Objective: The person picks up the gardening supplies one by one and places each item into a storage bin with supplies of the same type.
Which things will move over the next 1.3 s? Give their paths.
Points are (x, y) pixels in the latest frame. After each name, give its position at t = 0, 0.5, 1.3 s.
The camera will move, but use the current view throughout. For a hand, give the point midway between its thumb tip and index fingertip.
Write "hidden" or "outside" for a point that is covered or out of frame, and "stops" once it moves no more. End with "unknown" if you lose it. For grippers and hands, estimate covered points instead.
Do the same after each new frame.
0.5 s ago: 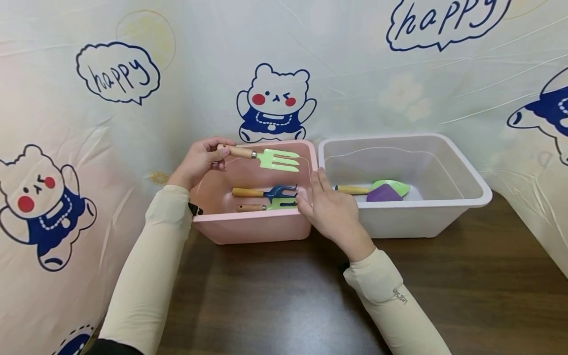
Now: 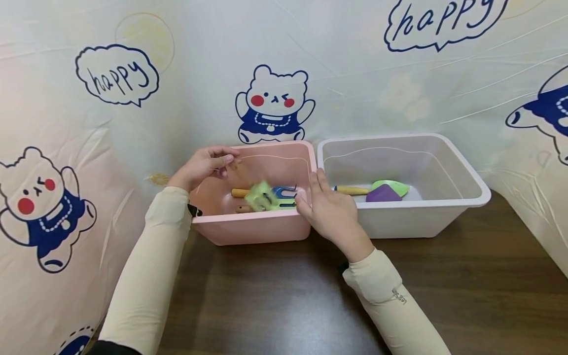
green garden fork with wooden handle: (251, 187) (251, 208) (251, 208)
left hand: (226, 155) (224, 151) (225, 132)

